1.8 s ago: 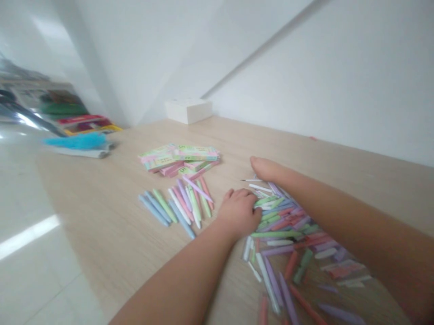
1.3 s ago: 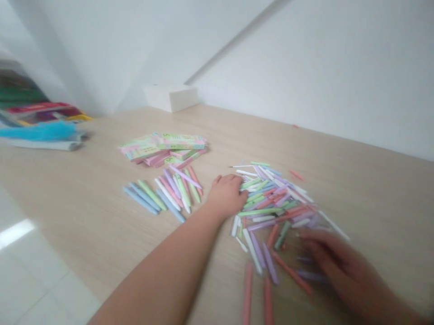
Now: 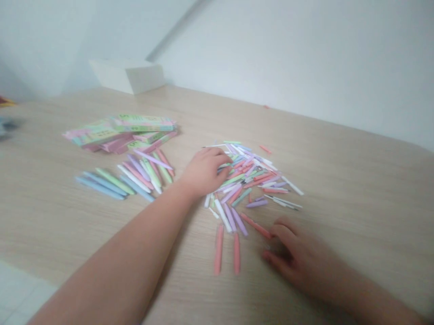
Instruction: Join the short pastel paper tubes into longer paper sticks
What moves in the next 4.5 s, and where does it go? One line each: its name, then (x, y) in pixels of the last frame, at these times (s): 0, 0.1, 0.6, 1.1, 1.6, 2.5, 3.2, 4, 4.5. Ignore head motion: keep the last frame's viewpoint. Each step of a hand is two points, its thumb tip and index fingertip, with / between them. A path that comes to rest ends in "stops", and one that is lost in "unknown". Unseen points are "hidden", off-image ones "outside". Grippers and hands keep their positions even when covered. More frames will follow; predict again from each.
left hand: (230, 168)/(232, 163) (238, 176)/(240, 174) (257, 207)/(254, 209) (254, 202)/(253, 205) (258, 194)/(256, 198) (265, 192)/(264, 188) (281, 205)/(287, 195) (278, 217)/(272, 218) (284, 218)/(276, 215)
right hand: (268, 254)/(265, 243) (268, 251)/(264, 248) (281, 232)/(275, 233) (293, 204)/(284, 198) (294, 198)/(290, 196) (297, 199)/(295, 201) (285, 207)/(282, 202) (290, 202)/(289, 199) (290, 201)/(289, 198)

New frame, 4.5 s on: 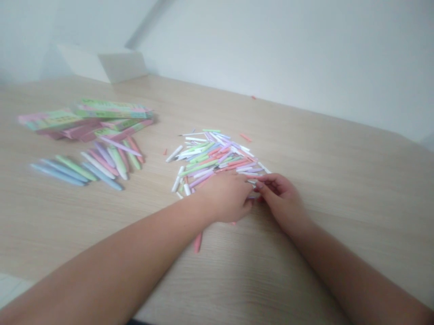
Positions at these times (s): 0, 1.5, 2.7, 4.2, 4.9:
left hand: (251, 199)/(245, 197) (242, 178)/(242, 182) (244, 179)/(249, 180) (225, 198)/(226, 198) (232, 188)/(232, 188)
right hand: (256, 183)/(257, 181) (254, 184)/(255, 181) (251, 187)/(253, 184) (256, 183)/(256, 180) (268, 172)/(272, 171)

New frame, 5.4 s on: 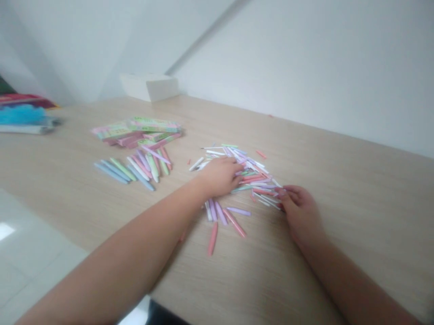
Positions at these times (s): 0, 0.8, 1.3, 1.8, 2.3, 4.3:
lavender tube: hidden hidden hidden (315, 286) (311, 254) hidden
left hand: (243, 177)/(242, 173) (264, 188)/(264, 183) (271, 178)/(263, 178) (330, 310)/(298, 285) (307, 257)/(300, 250) (267, 174)/(263, 188)
right hand: (278, 189)/(281, 189) (282, 189)/(284, 184) (282, 190)/(284, 186) (312, 188)/(317, 187) (311, 189)/(317, 188) (295, 201)/(300, 199)

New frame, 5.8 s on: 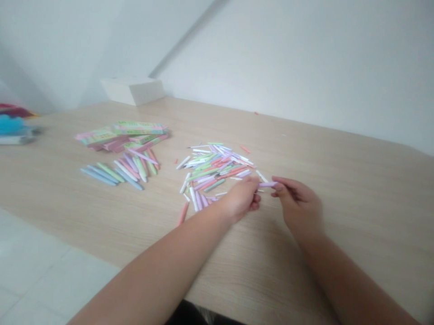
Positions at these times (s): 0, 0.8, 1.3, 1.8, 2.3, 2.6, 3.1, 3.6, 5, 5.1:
lavender tube: (267, 185) (231, 159) (209, 152) (207, 157) (204, 161) (218, 173) (226, 183) (235, 191) (233, 194) (233, 194)
short lavender tube: (224, 202) (224, 202) (224, 202) (222, 201) (243, 190) (234, 192) (240, 185) (244, 204) (264, 201) (264, 201)
thin white stick with dark tip: hidden hidden hidden (221, 195) (221, 195) (221, 195) (221, 195) hidden (240, 198) (241, 199)
left hand: (261, 178)/(262, 185) (232, 140)/(233, 166) (207, 138)/(212, 156) unknown
right hand: (275, 185)/(274, 179) (254, 233)/(258, 203) (227, 204)/(223, 190) (227, 204)/(223, 203) (240, 199)/(238, 186) (237, 191)/(231, 191) (242, 188)/(241, 187) (247, 203)/(237, 196) (256, 203)/(257, 201) (256, 203)/(256, 202)

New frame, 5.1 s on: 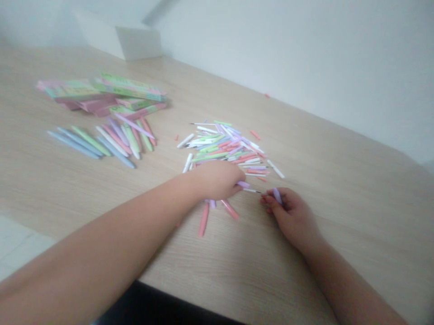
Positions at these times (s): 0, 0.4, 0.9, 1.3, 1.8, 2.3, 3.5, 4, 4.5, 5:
lavender tube: (243, 184) (243, 185) (247, 190) (249, 191) (248, 178) (250, 186) (243, 179) (242, 181) (245, 186) (257, 193)
short lavender tube: (277, 196) (275, 196) (273, 197) (267, 199) (300, 196) (288, 200) (293, 197) (288, 198) (284, 200) (280, 201)
thin white stick with dark tip: (252, 190) (251, 191) (256, 195) (255, 195) (269, 185) (265, 191) (263, 184) (262, 187) (262, 192) hidden
left hand: (241, 187)/(233, 188) (241, 187)/(234, 189) (244, 190)/(238, 192) (247, 192)/(238, 194) (250, 182)/(244, 182) (251, 188)/(244, 189) (257, 183)/(240, 187) (257, 186)/(238, 188) (257, 191)/(240, 192) (259, 198)/(250, 199)
right hand: (267, 197)/(265, 194) (265, 198)/(264, 196) (263, 200)/(261, 198) (265, 202)/(256, 198) (289, 195)/(286, 194) (283, 200)/(278, 196) (285, 197)/(285, 191) (279, 198)/(279, 193) (275, 200)/(273, 195) (270, 201)/(268, 196)

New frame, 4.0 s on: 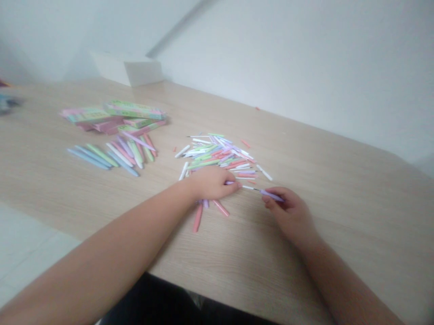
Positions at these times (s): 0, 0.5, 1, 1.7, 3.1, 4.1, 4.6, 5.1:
lavender tube: (231, 183) (234, 188) (244, 193) (245, 196) (240, 192) (239, 192) (237, 193) (234, 191)
short lavender tube: (272, 196) (269, 198) (266, 200) (265, 203) (271, 200) (270, 201) (267, 207) (272, 207)
thin white stick with dark tip: (249, 188) (249, 192) hidden hidden (254, 195) stops
left hand: (243, 186)/(229, 190) (243, 191)/(231, 193) (246, 196)/(240, 199) (248, 199)/(242, 202) (251, 195)/(235, 200) (249, 196)/(234, 198) (246, 198)/(232, 199) (243, 194)/(230, 196)
right hand: (264, 196)/(265, 192) (261, 198)/(260, 195) (257, 199)/(255, 196) (256, 202)/(252, 199) (263, 200)/(262, 198) (263, 201)/(263, 198) (259, 208)/(253, 204) (259, 205)/(254, 199)

